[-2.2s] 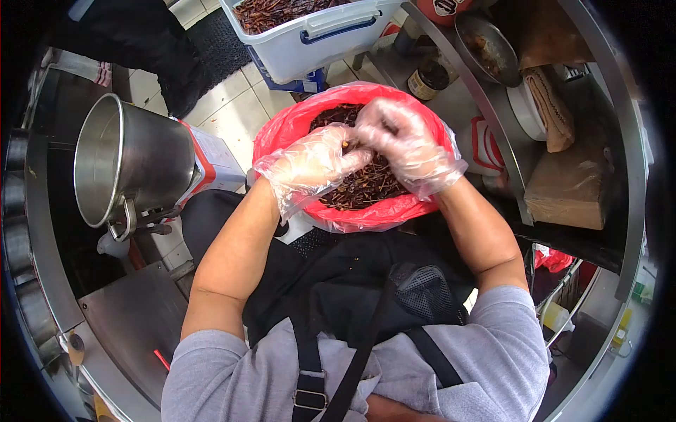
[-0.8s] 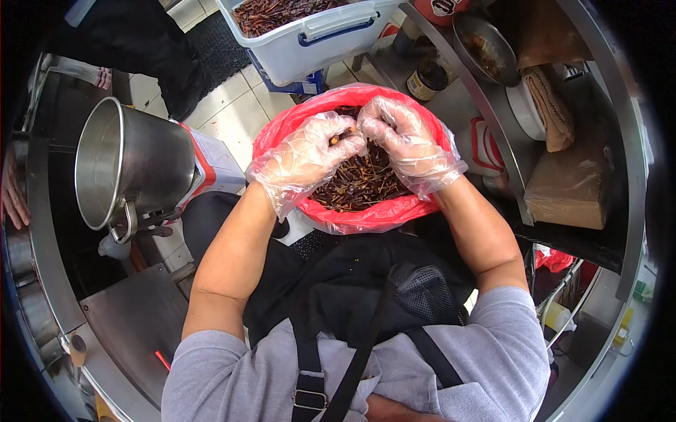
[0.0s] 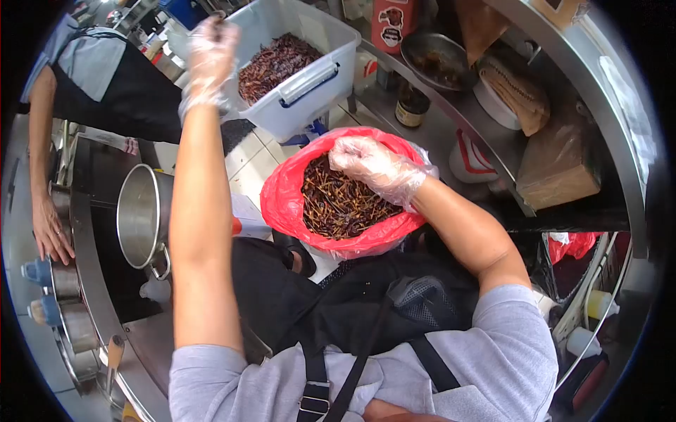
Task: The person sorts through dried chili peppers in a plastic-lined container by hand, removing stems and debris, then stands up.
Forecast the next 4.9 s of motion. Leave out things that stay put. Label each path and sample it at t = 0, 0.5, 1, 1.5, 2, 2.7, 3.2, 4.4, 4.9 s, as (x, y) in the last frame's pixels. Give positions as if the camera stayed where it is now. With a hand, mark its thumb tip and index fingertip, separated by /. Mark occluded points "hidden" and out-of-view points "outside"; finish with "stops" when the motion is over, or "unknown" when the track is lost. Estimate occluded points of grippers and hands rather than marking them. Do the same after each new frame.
handful of dried red chilies: hidden hidden hidden hidden hidden hidden hidden (339, 163) (315, 162)
left hand: (235, 29)/(214, 22) (461, 274)/(490, 250) (468, 323)/(502, 305) (446, 342)/(479, 327) (449, 282)/(482, 253) (313, 155)/(314, 148) (305, 158)/(309, 149) (334, 172)/(337, 157) (326, 163)/(331, 153)
right hand: (330, 158)/(338, 170) (342, 173)/(348, 173) (341, 179)/(343, 177) (337, 173)/(337, 173) (335, 175)/(341, 176) (545, 264)/(546, 267) (435, 214)/(435, 204) (350, 160)/(343, 154) (344, 158)/(332, 142)

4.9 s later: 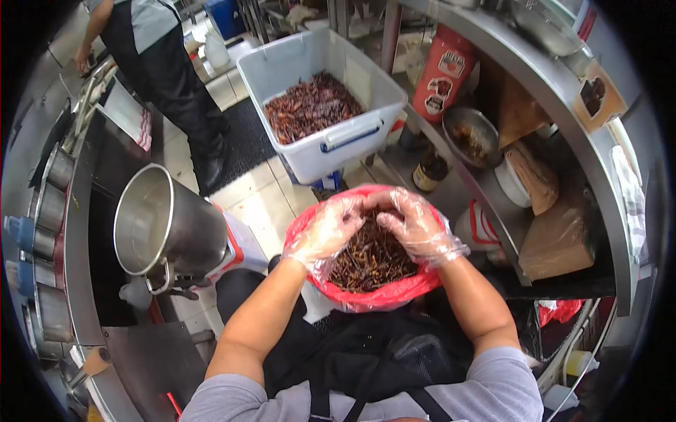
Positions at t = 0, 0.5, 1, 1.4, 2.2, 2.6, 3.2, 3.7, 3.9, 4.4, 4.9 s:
handful of dried red chilies: (351, 216) (353, 216) (347, 214) (349, 213) hidden hidden hidden (352, 231) (356, 234) (351, 225) (363, 217)
left hand: (362, 219)/(367, 210) (370, 219)/(370, 212) (365, 206)/(368, 207) (361, 203)/(369, 210) (321, 171)/(331, 175) (334, 180)/(343, 187) (337, 190)/(342, 193) (361, 242)/(363, 232) (361, 243)/(366, 231) (367, 229)/(370, 218) (375, 222)/(374, 204)
right hand: (383, 219)/(374, 201) (368, 220)/(376, 214) (374, 218)/(368, 219) (373, 223)/(372, 225) (377, 254)/(366, 217) (379, 241)/(364, 228) (383, 232)/(377, 225) (376, 235)/(370, 235) (370, 236)/(365, 236) (375, 232)/(369, 229) (378, 216)/(384, 203)

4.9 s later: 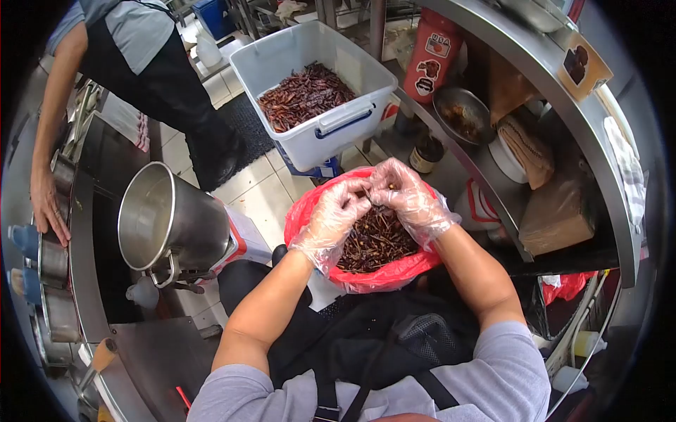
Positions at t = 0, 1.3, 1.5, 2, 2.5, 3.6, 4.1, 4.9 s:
handful of dried red chilies: (359, 196) (344, 191) (341, 191) (346, 194) (350, 198) (344, 195) (346, 196) (352, 191)
left hand: (371, 201)/(370, 184) (360, 181)/(361, 178) (357, 180)/(356, 179) (363, 187)/(358, 185) (367, 196)/(363, 194) (364, 186)/(362, 190) (370, 190)/(365, 189) (376, 188)/(372, 184)
right hand: (373, 193)/(378, 180) (365, 201)/(365, 201) (364, 198)/(363, 199) (368, 201)/(369, 200) (372, 206)/(372, 205) (371, 203)/(370, 202) (373, 199)/(376, 197) (373, 191)/(372, 194)

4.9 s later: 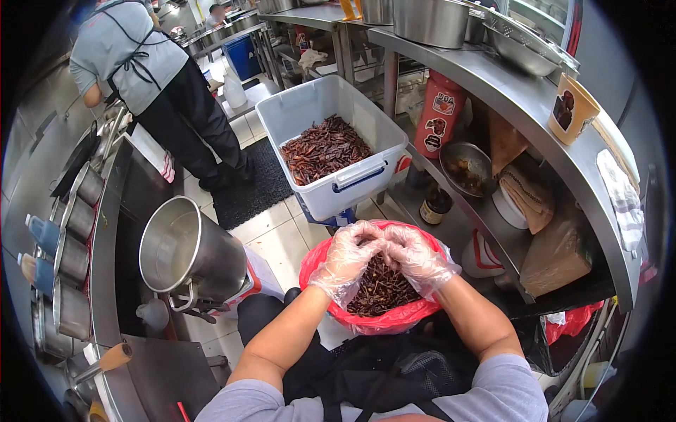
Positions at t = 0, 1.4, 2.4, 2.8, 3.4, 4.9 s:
left hand: (384, 240)/(380, 237) (383, 243)/(381, 236) (376, 244)/(371, 237) (382, 250)/(381, 243) (368, 256)/(373, 249) (373, 245)/(371, 239)
right hand: (381, 243)/(380, 245) (387, 239)/(381, 214) (377, 244)/(376, 240) (383, 241)/(382, 240) (382, 246)/(380, 250) (378, 243)/(376, 254)

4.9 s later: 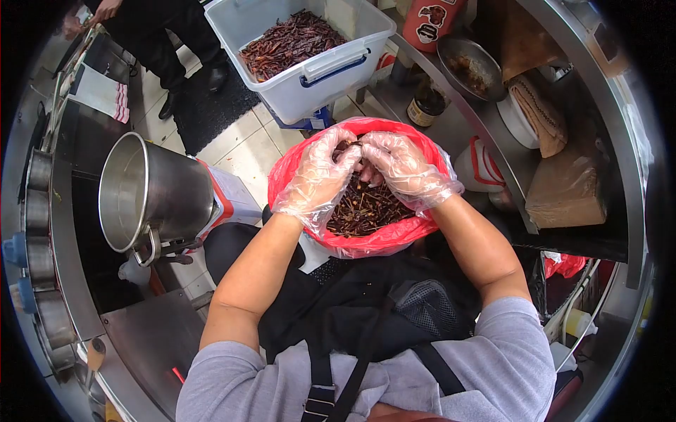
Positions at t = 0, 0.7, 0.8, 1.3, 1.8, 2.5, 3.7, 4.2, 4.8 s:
handful of dried red chilies: (342, 150) (341, 149) (340, 149) (345, 153) (336, 148) (327, 142) (351, 190) (290, 141) (332, 151)
left hand: (356, 148)/(353, 142) (353, 146)/(352, 150) (356, 144)/(356, 148) (358, 150)/(356, 150) (356, 142)/(352, 150) (348, 135)/(344, 147) (369, 203)/(363, 197) (310, 139)/(323, 126) (352, 149)/(350, 147)
right hand: (363, 146)/(360, 160) (364, 148)/(362, 143) (367, 148)/(365, 144) (367, 149)/(369, 150) (367, 145)/(368, 149) (374, 151)/(381, 148) (373, 193)/(384, 198) (364, 181)/(367, 174) (353, 162)/(352, 162)

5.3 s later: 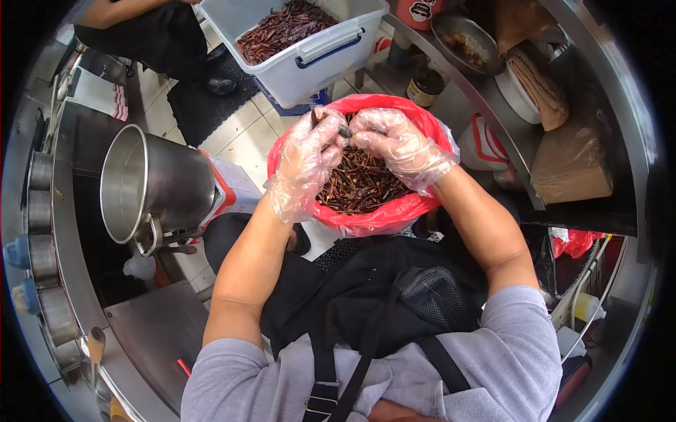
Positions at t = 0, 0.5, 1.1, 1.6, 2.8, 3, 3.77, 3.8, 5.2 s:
handful of dried red chilies: (330, 126) (280, 123) (279, 117) (327, 126) (335, 137) (334, 139) (319, 131) (317, 131) (325, 129)
left hand: (332, 114)/(336, 118) (271, 99)/(279, 101) (292, 105)/(295, 99) (352, 120)/(350, 120) (354, 136)/(356, 135) (358, 136)/(357, 140) (339, 124)/(336, 128) (338, 123)/(335, 127) (350, 117)/(347, 121)
right hand: (354, 138)/(349, 139) (354, 156)/(354, 149) (364, 137)/(373, 133) (358, 135)/(368, 146) (355, 144)/(355, 139) (360, 137)/(359, 139) (360, 128)/(363, 131) (360, 127)/(363, 131) (359, 129)/(357, 130)

